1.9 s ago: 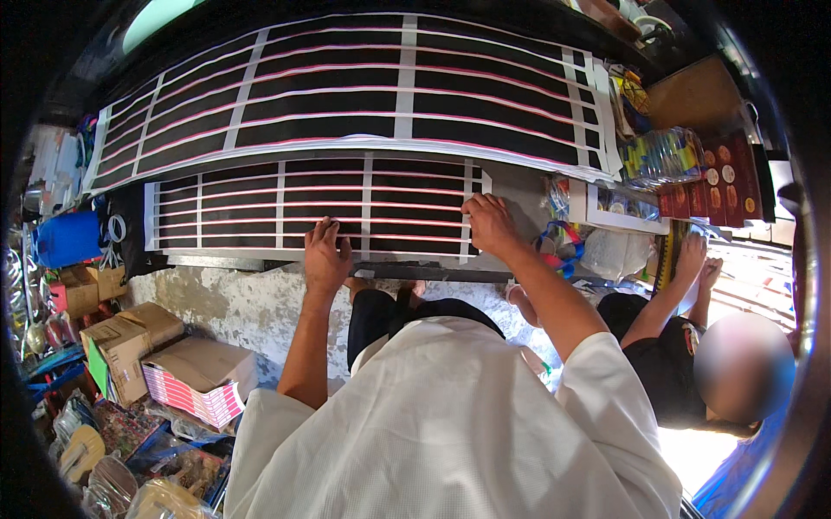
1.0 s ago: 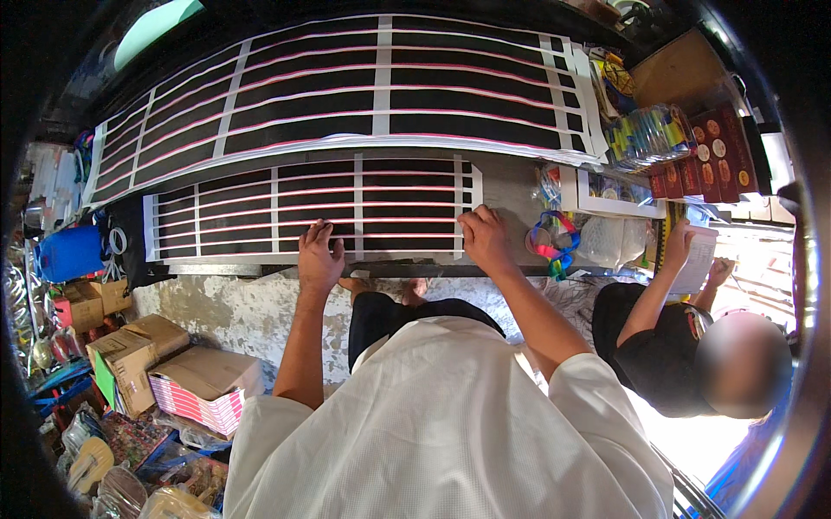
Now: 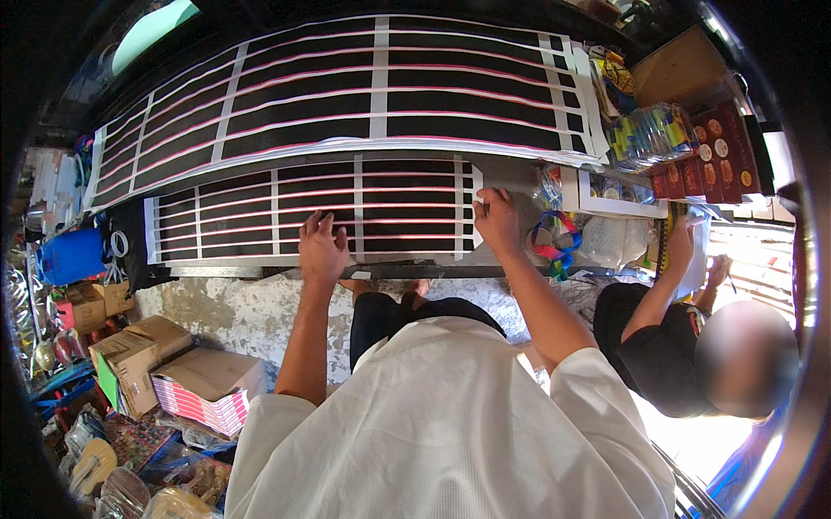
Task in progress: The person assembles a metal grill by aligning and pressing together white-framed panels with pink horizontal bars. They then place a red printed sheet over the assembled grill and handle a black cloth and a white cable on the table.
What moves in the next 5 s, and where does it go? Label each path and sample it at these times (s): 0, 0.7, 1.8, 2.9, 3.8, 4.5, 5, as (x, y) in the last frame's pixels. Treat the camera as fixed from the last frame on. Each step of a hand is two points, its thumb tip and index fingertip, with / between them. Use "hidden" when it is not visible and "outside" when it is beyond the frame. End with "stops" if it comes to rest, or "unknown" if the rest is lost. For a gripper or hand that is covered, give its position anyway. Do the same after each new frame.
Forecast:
left hand: (341, 232)/(330, 216) (359, 226)/(356, 202) (357, 224)/(357, 203) (399, 235)/(384, 205) (452, 232)/(445, 201) (450, 204)/(451, 191) (454, 203)/(451, 193)

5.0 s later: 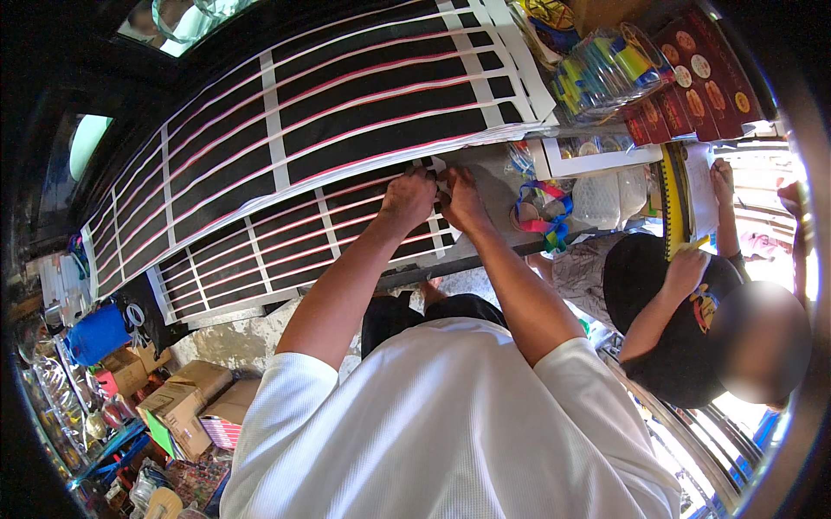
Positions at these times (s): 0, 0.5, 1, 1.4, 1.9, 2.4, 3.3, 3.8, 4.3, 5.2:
left hand: (428, 198)/(422, 188) (432, 198)/(428, 187) (423, 199)/(418, 186) (376, 214)/(373, 201) (326, 261)/(320, 249) (333, 223)/(326, 203) (330, 229)/(328, 207) (330, 227)/(327, 206) (372, 229)/(351, 203) (388, 225)/(362, 201)
right hand: (442, 195)/(445, 175) (440, 196)/(446, 174) (441, 194)/(447, 174) (446, 197)/(440, 185) (436, 198)/(432, 188) (444, 178)/(445, 169) (441, 169)/(445, 158) stops

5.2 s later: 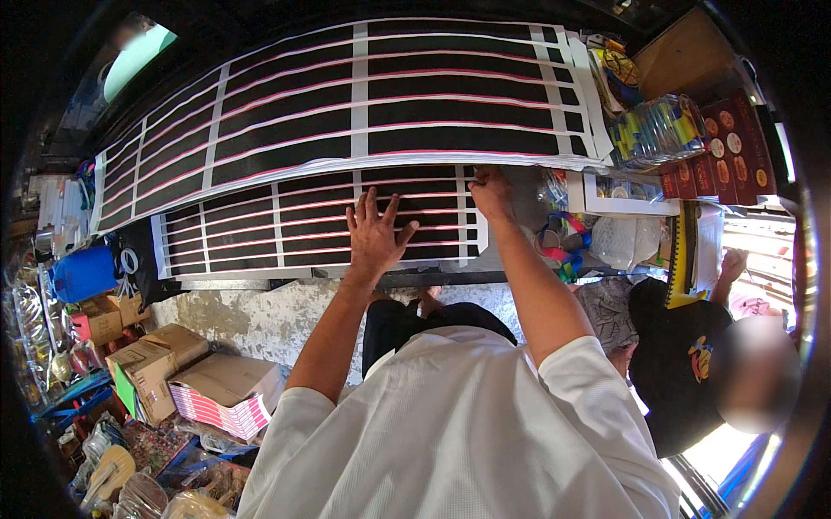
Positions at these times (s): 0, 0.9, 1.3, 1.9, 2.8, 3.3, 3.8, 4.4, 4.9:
black panel with white frame and pink stripes: (316, 221) (316, 220) (317, 220) (316, 220) (316, 218) (317, 218) (318, 214) (320, 207) (318, 204)

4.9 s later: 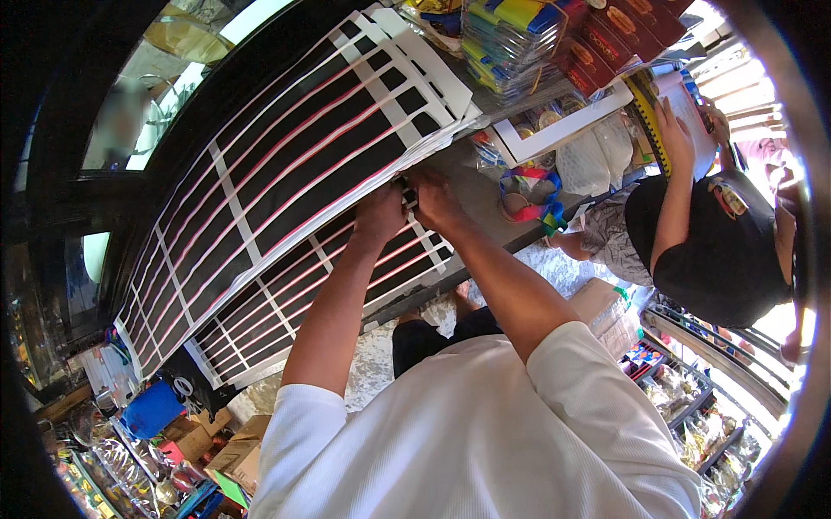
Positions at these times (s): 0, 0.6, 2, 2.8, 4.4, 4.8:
black panel with white frame and pink stripes: (297, 279) (297, 276) (296, 275) (299, 278) (312, 291) (312, 288)
left hand: (405, 203)/(398, 189) (409, 204)/(401, 187) (406, 206)/(399, 193) (339, 272)/(326, 260) (339, 255)/(328, 239) (337, 251)/(326, 235)
right hand: (415, 202)/(409, 180) (409, 199)/(407, 175) (409, 200)/(410, 178) (418, 197)/(411, 180) (414, 176)/(413, 160) (414, 172)/(417, 160)

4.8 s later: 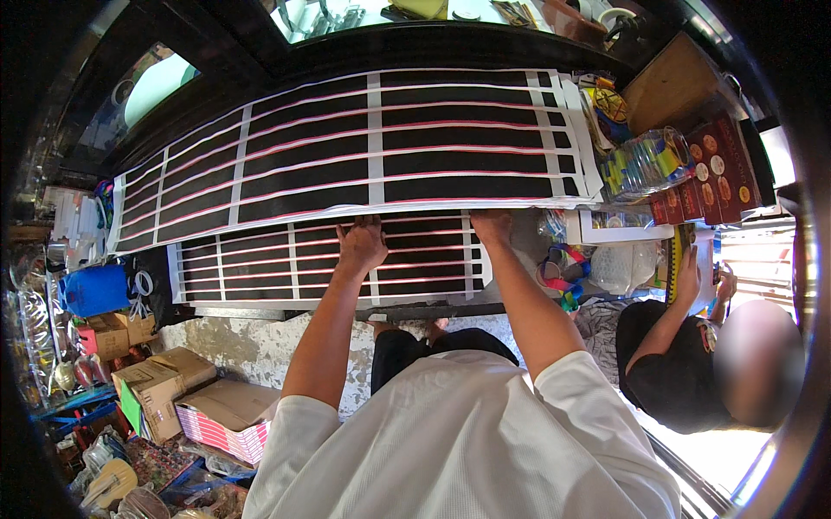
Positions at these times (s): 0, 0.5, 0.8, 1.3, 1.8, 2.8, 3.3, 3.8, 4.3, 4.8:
left hand: (378, 235)/(373, 215) (379, 236)/(374, 215) (378, 236)/(374, 214) (376, 238)/(373, 214) (375, 239)/(374, 214) (398, 238)/(400, 215) (405, 234)/(406, 214) (415, 234)/(417, 215) (412, 233)/(415, 212) (392, 222)/(393, 208)

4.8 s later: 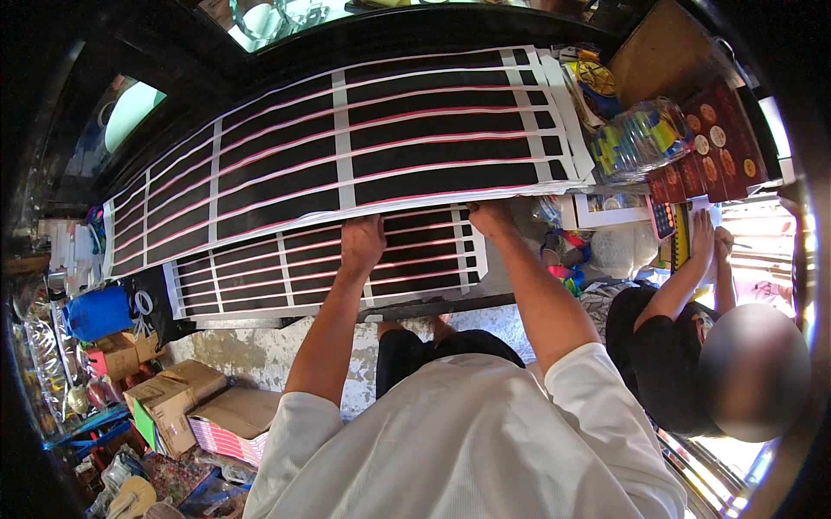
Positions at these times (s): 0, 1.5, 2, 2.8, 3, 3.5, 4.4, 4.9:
left hand: (380, 220)/(380, 206) (429, 213)/(423, 184) (447, 208)/(448, 182) (455, 198)/(454, 186) (454, 200)/(454, 185) (442, 203)/(443, 184) (445, 210)/(443, 188) (371, 299)/(355, 274)
right hand: (469, 205)/(472, 192) (464, 206)/(468, 193) (463, 208)/(469, 187) (455, 205)/(458, 194) (454, 204)/(460, 192) (452, 205)/(455, 191) (463, 201)/(465, 189) (484, 242)/(490, 229)

